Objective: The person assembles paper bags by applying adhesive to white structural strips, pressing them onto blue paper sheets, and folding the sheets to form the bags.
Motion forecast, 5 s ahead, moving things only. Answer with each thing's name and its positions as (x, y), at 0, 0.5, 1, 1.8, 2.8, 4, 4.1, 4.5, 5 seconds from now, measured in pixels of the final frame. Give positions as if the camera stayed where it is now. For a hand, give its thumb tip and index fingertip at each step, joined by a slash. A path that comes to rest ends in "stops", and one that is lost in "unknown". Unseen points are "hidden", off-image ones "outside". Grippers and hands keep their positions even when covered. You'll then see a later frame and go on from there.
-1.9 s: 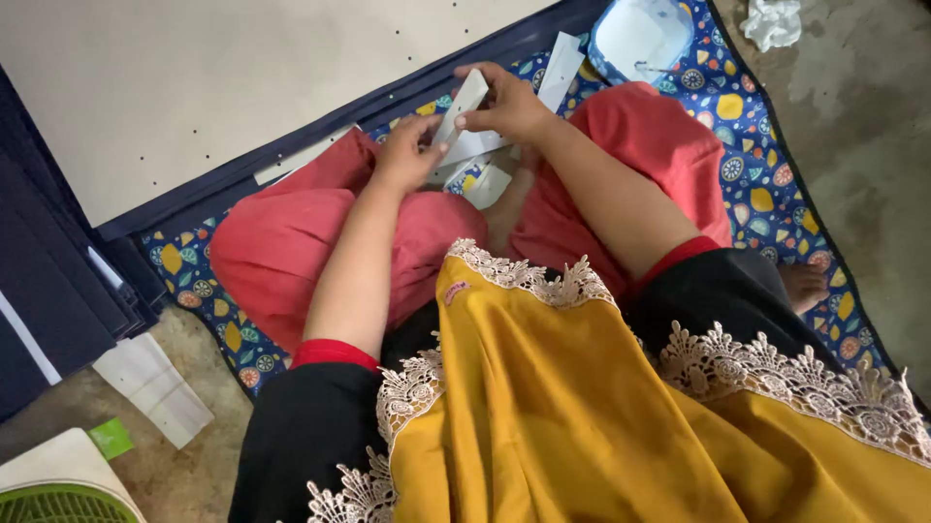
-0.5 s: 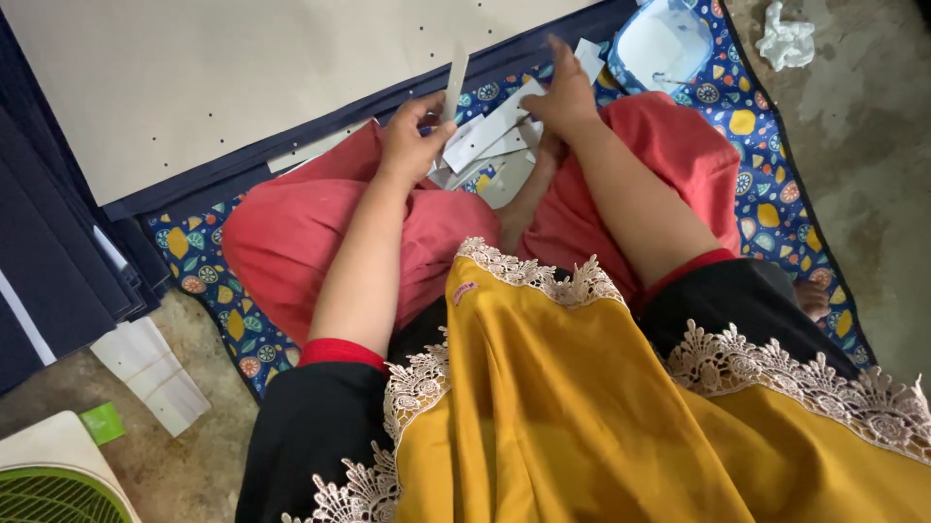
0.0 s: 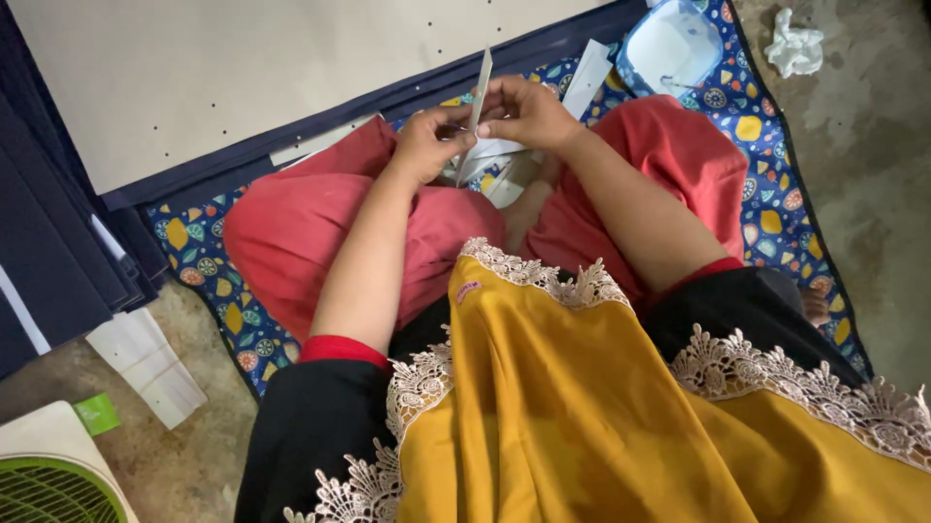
white cardboard strip with two holes: (474, 113) (462, 109) (443, 95) (474, 89) (454, 103) (435, 100) (438, 99) (455, 88) (474, 85)
white cardboard strip with two holes: hidden hidden hidden hidden (492, 77) (475, 131) stops
white cardboard strip with two holes: (479, 110) (480, 109) (511, 92) (504, 95) (519, 120) stops
small thin glue brush: (679, 84) (679, 84) (679, 84) (679, 84) (679, 84) (679, 84) (670, 83) (666, 67) (650, 39)
left hand: (479, 138)/(478, 109) (466, 124)/(472, 104) (439, 104)/(449, 99) (498, 122)/(474, 106) (486, 122)/(485, 96) (456, 128)/(439, 97) (455, 114)/(440, 99) (470, 116)/(465, 98) (469, 114)/(473, 97)
right hand: (480, 133)/(473, 98) (485, 109)/(479, 90) (519, 93)/(551, 60) (510, 93)/(518, 77) (491, 88)/(496, 69) (687, 69)/(716, 49) (659, 99)/(688, 87) (667, 62)/(669, 54) (654, 48)/(655, 41)

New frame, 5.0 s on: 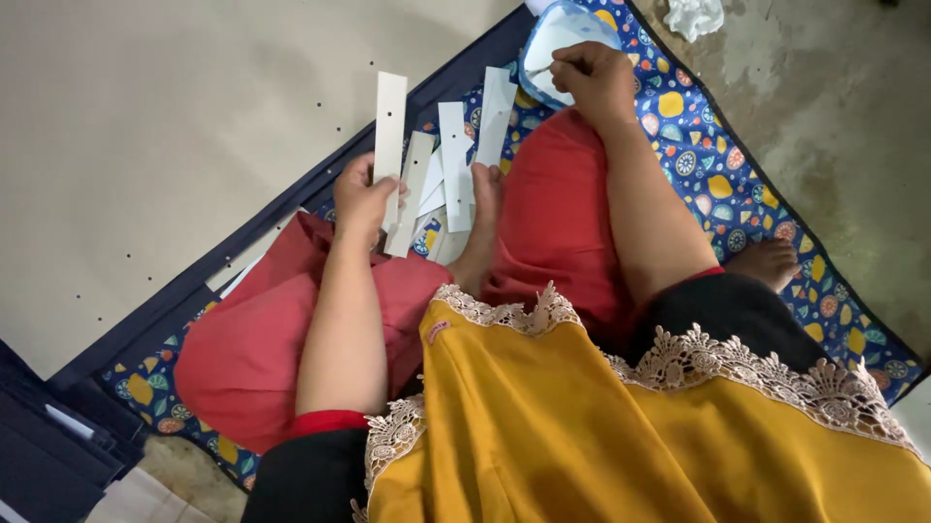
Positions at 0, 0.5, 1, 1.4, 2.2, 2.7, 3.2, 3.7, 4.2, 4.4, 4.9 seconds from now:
white cardboard strip with two holes: (388, 150) (313, 134) (316, 98) (338, 100) (334, 105) (333, 102) (337, 103) (341, 104) (337, 104) (315, 88) (315, 88)
white cardboard strip with two holes: (410, 193) (410, 193) (410, 193) (410, 193) (410, 193) (410, 193) (410, 193) (410, 193) (410, 193) (410, 193) (386, 182)
small thin glue brush: (545, 70) (563, 36) (344, 97) (314, 98) (324, 88) (313, 105) (316, 110) (328, 104) (337, 85) (331, 61) (362, 38)
left hand: (393, 180)/(392, 161) (307, 177)/(290, 138) (319, 147)/(303, 116) (326, 146)/(321, 125) (322, 152)/(321, 129) (322, 150)/(321, 128) (331, 147)/(321, 127) (334, 145)/(321, 126) (328, 146)/(316, 124) (315, 128)/(280, 102) (368, 195)/(384, 188)
right hand: (555, 64)/(554, 56) (600, 37)/(599, 41) (383, 46)/(382, 56) (354, 86)/(353, 85) (371, 83)/(362, 77) (351, 99)/(344, 100) (352, 111)/(346, 113) (365, 105)/(360, 108) (382, 85)/(376, 84) (389, 53)/(389, 53) (422, 28)/(426, 27)

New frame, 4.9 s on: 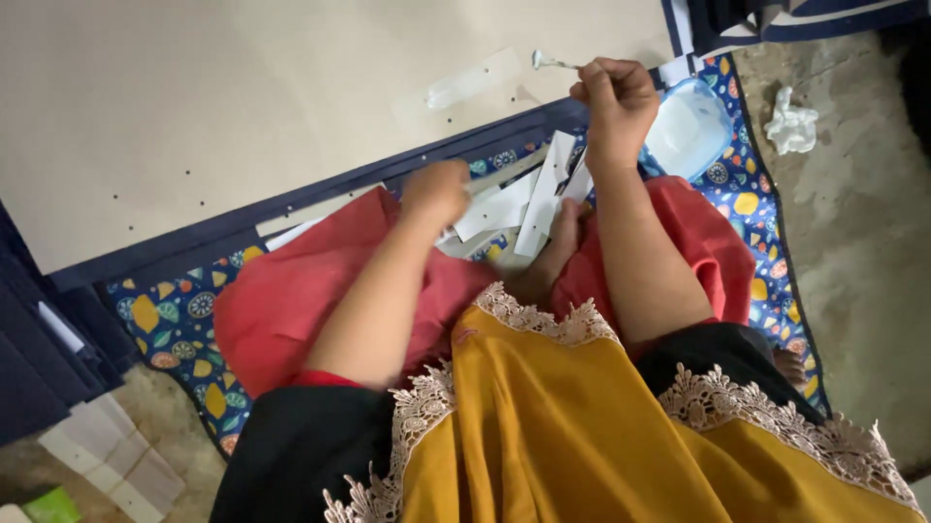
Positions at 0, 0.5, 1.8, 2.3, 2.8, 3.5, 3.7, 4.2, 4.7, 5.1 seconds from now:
white cardboard strip with two holes: (477, 189) (480, 115) (467, 117) (470, 116) (472, 113) (476, 107) stops
small thin glue brush: (560, 64) (510, 92) (478, 129) (491, 126) (707, 145) (691, 147) (705, 121) (485, 119) (511, 103) (471, 130)
left hand: (452, 194)/(467, 191) (449, 139)/(443, 124) (432, 131)/(428, 119) stops
right hand: (591, 66)/(595, 67) (535, 91)/(536, 95) (503, 133)/(498, 139) (501, 134)/(509, 136) (731, 152)/(724, 155) (711, 150)/(710, 154) (727, 141)/(718, 135) (509, 117)/(507, 124) (540, 106)/(529, 112) (499, 131)/(497, 140)

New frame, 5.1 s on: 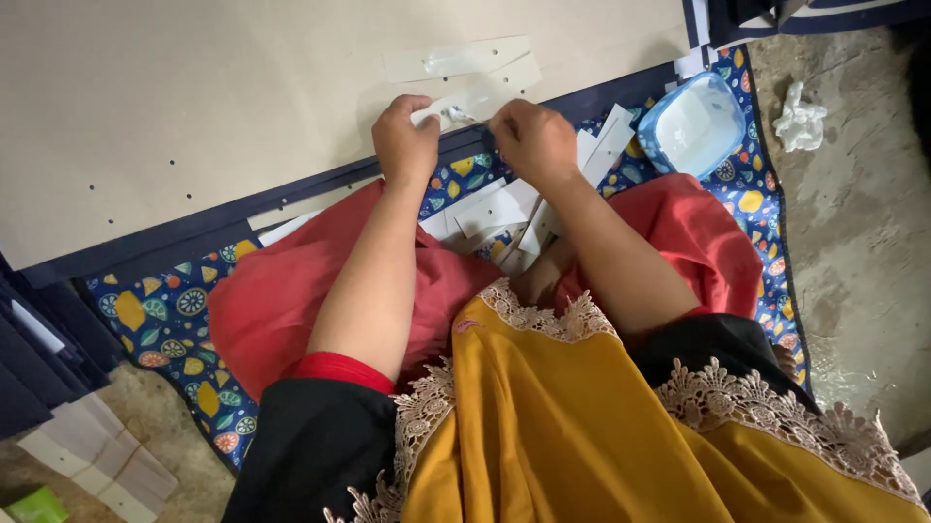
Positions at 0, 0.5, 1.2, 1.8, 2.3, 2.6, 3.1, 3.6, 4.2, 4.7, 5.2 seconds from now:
white cardboard strip with two holes: (476, 94) (476, 94) (477, 94) (477, 99) (476, 98) (477, 97) (480, 94) (507, 111) (510, 105) (521, 96) (494, 100)
small thin glue brush: (474, 119) (470, 120) (493, 96) (496, 104) (468, 123) (505, 107) (728, 111) (706, 162) stops
left hand: (430, 116)/(430, 101) (430, 115)/(431, 101) (428, 117)/(431, 103) (436, 119)/(432, 106) (435, 118)/(431, 105) (430, 118)/(432, 107) (440, 120)/(450, 113) (447, 114)/(452, 132) (452, 110)/(451, 129) (470, 115)/(467, 127) (446, 126)/(438, 109)
right hand: (504, 122)/(501, 131) (498, 128)/(493, 133) (517, 104)/(518, 110) (513, 117)/(521, 120) (490, 137)/(497, 139) (527, 118)/(531, 129) (753, 136)/(755, 151) (749, 146)/(766, 140) (568, 123)/(574, 69) (506, 119)/(493, 83) (547, 104)/(541, 68)

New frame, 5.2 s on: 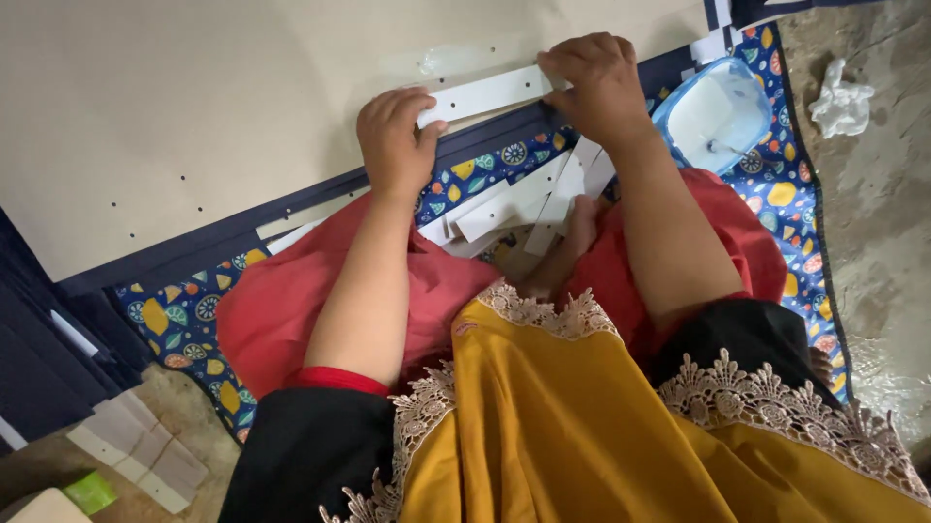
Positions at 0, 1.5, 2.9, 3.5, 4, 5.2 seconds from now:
white cardboard strip with two holes: (454, 60) (454, 60) (464, 58) (411, 33) (389, 97) (162, 223)
white cardboard strip with two holes: (492, 93) (490, 101) (476, 106) (465, 110) stops
left hand: (444, 122)/(434, 105) (442, 133)/(442, 117) (444, 127)/(444, 124) (383, 76)/(360, 69) (320, 111)/(310, 81) (134, 225)/(116, 214)
right hand: (552, 93)/(544, 54) (554, 102)/(536, 87) (536, 62)/(530, 29) (520, 32)/(516, 39) (514, 61)/(508, 80) (252, 208)/(234, 175)

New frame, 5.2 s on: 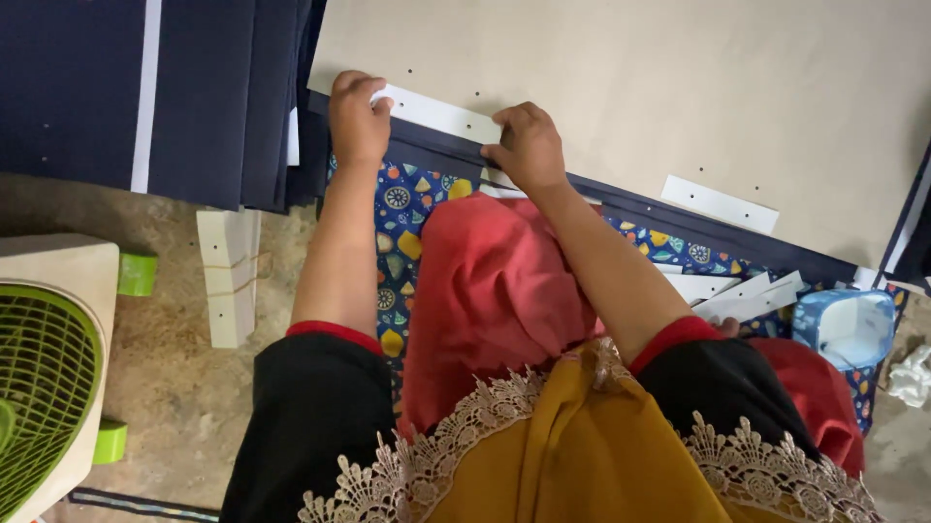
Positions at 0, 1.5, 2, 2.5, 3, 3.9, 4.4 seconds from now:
left hand: (385, 96)/(384, 79) (401, 104)/(410, 93) (455, 145)/(452, 99) (458, 149)/(455, 100) (463, 152)/(454, 101) (447, 161)/(421, 94) (444, 170)/(431, 105)
right hand: (486, 153)/(498, 121) (486, 151)/(490, 121) (483, 158)/(489, 120) (482, 164)/(490, 117) (480, 168)/(484, 120) (455, 152)/(457, 121) (437, 156)/(441, 119)

